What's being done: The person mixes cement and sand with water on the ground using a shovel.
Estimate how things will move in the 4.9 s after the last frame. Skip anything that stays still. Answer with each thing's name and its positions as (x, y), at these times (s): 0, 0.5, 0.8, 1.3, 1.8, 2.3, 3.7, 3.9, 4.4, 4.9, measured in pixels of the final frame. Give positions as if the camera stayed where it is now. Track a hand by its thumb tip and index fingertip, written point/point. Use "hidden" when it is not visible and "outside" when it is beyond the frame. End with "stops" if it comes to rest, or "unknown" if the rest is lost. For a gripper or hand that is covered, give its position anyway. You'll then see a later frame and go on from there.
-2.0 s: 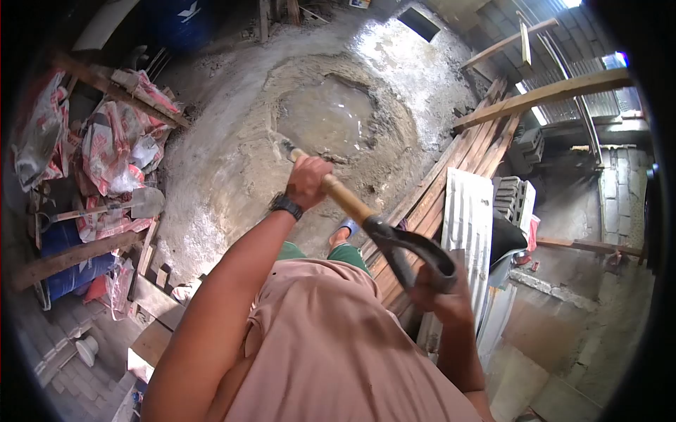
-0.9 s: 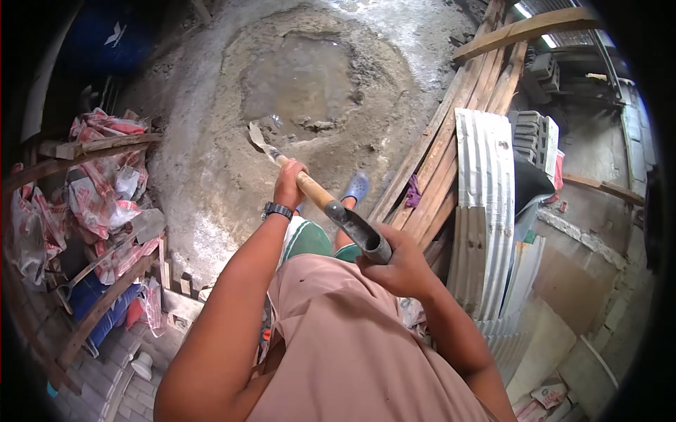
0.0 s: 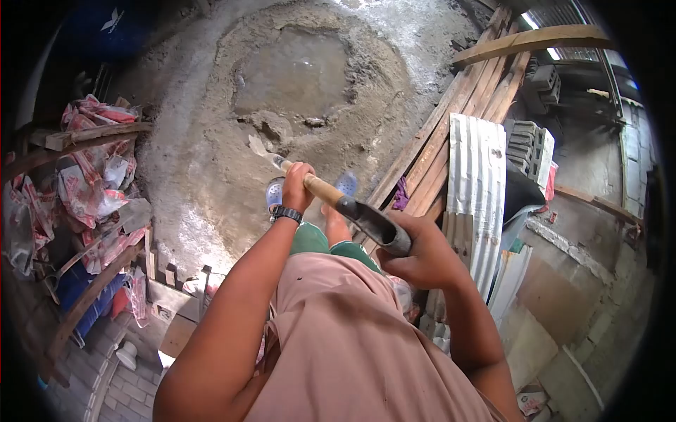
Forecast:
shovel with wooden shaft and black D-grip: (317, 187) (333, 161) (304, 166) (317, 157) (286, 170) (322, 208) (346, 230) (345, 227) (355, 238) (341, 239)
left hand: (315, 180)/(313, 177) (331, 156)/(331, 152) (298, 163)/(298, 158) (311, 154)/(315, 148) (286, 163)/(287, 157) (294, 177)/(310, 188) (342, 210)/(340, 212) (341, 207)/(339, 208) (355, 222)/(354, 225) (340, 225)/(339, 228)
right hand: (387, 258)/(378, 235) (438, 245)/(444, 230) (385, 223)/(381, 203) (406, 220)/(406, 199) (340, 236)/(336, 215) (441, 370)/(432, 365) (388, 308)/(380, 313) (387, 304)/(379, 310) (408, 323)/(400, 329) (394, 318)/(386, 325)

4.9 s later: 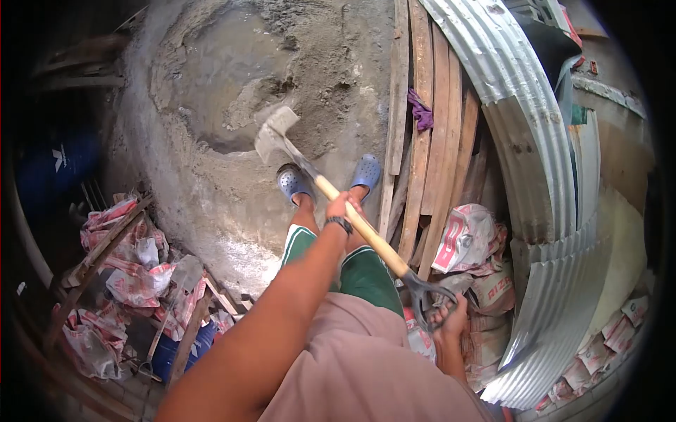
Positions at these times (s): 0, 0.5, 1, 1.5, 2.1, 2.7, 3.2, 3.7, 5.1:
shovel with wooden shaft and black D-grip: (351, 214) (368, 201) (452, 152) (400, 97) (399, 11) outside outside (325, 17) (346, 109)
left hand: (349, 193)/(349, 197) (362, 173)/(358, 178) (446, 129)/(442, 136) (381, 87)/(378, 92) (371, 18)/(371, 22) outside outside (322, 18)/(313, 24) (354, 102)/(338, 107)
right hand: (460, 294)/(452, 307) (487, 295)/(476, 306) (585, 247)/(575, 262) (548, 162)/(544, 176) (546, 23)/(551, 38) (584, 55)/(576, 73) (457, 122)/(482, 115) (396, 96)/(424, 99) (434, 276)/(438, 283)

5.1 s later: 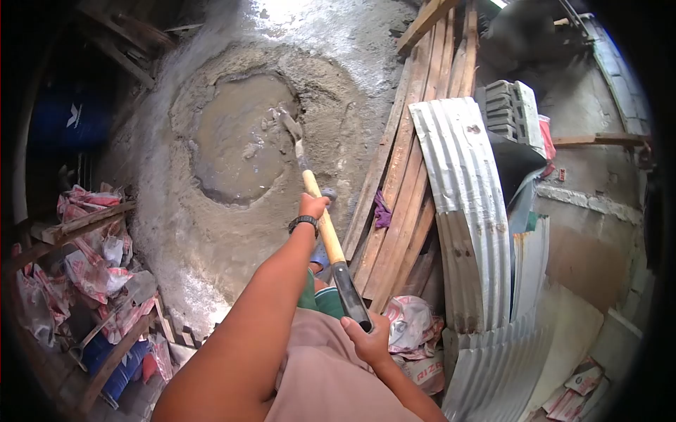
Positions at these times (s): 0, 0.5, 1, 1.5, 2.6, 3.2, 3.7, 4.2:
shovel with wooden shaft and black D-grip: (319, 209) (257, 322) (167, 283) (96, 295) (65, 277) (66, 291) (82, 287) (105, 284)
left hand: (327, 200)/(315, 200) (282, 265)/(289, 257) (176, 354)/(178, 351) (150, 368)/(152, 362) (106, 306)/(109, 304) (74, 273)/(77, 270) (76, 269)/(80, 265) (84, 263)/(87, 257)
right hand: (345, 320)/(349, 326) (343, 412)/(368, 414) (181, 304)/(204, 292) (74, 292)/(84, 285) (76, 316)/(85, 318) (74, 324)/(87, 335) (91, 323)/(102, 329) (133, 346)/(143, 347)

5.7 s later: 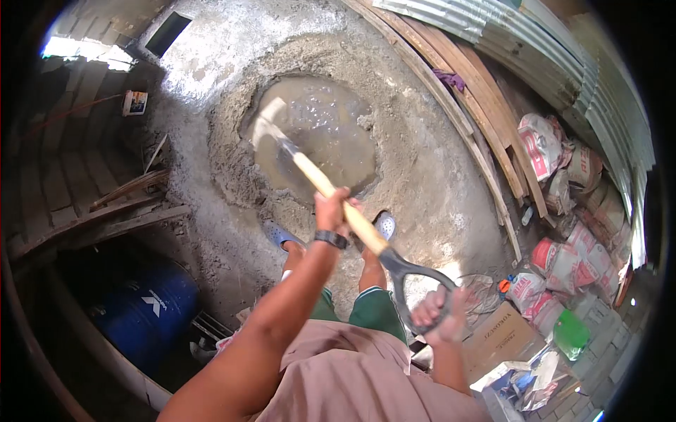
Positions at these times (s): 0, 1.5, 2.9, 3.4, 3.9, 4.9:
shovel with wooden shaft and black D-grip: (336, 198) (302, 199) (318, 223) (339, 236) (343, 221) (498, 287)
left hand: (348, 189)/(335, 189) (301, 187)/(300, 193) (314, 207)/(314, 212) (330, 216)/(332, 219) (339, 206)/(340, 209) (388, 294)/(381, 284)
right hand: (460, 290)/(443, 303) (356, 268)/(358, 271) (387, 291)/(393, 292) (412, 310)/(419, 307) (411, 283)/(417, 292) (554, 368)/(569, 355)

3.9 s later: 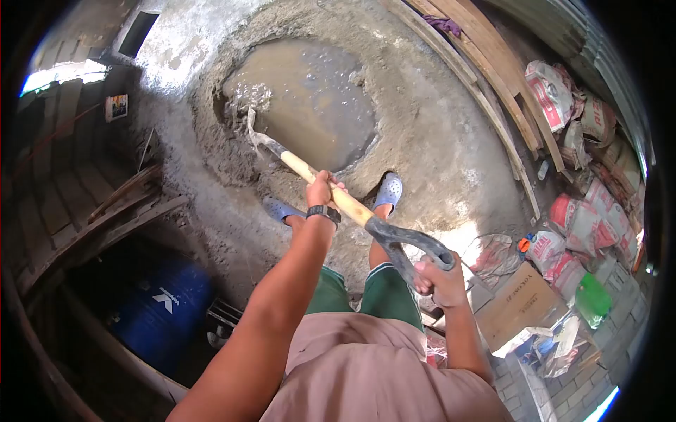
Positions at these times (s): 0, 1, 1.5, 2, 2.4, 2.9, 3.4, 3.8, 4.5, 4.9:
shovel with wooden shaft and black D-grip: (330, 190) (530, 265) (533, 271) (599, 212) (568, 195) (529, 206) (510, 164) (505, 187) (408, 212) (459, 204)
left hand: (328, 172)/(330, 175) (395, 271)/(387, 259) (385, 336)/(378, 331) (521, 212)/(507, 212) (543, 176)/(542, 179) (534, 196)/(533, 199) (509, 153)/(508, 156) (504, 178)/(502, 182) (388, 204)/(376, 214) (427, 192)/(426, 199)
right hand: (418, 262)/(426, 273) (585, 365)/(602, 350) (579, 312)/(587, 302) (636, 237)/(636, 224) (618, 235)/(623, 225) (579, 268)/(574, 272) (572, 222)/(568, 230) (583, 228)/(577, 235) (495, 195)/(495, 204) (540, 167)/(539, 176)

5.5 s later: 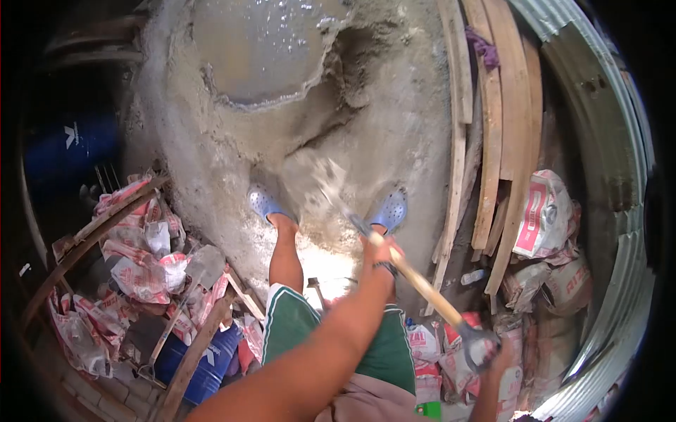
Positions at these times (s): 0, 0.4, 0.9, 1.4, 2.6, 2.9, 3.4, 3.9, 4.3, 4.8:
shovel with wooden shaft and black D-grip: (399, 264) (306, 233) (231, 178) (254, 222) (193, 150) (167, 165) (263, 234) (193, 159) (160, 125) (177, 198)
left hand: (394, 237)/(397, 244) (295, 203)/(294, 206) (220, 146)/(212, 147) (235, 188)/(238, 196) (193, 121)/(189, 124) (156, 139)/(151, 139) (262, 210)/(261, 215) (199, 135)/(198, 139) (162, 97)/(154, 96) (109, 147)/(126, 145)
right hand: (506, 335)/(501, 342) (426, 297)/(421, 309) (356, 246)/(347, 258) (422, 292)/(413, 294) (295, 229)/(281, 244) (308, 241)/(300, 255) (360, 290)/(356, 300) (251, 218)/(246, 230) (232, 212)/(218, 222) (433, 288)/(419, 297)

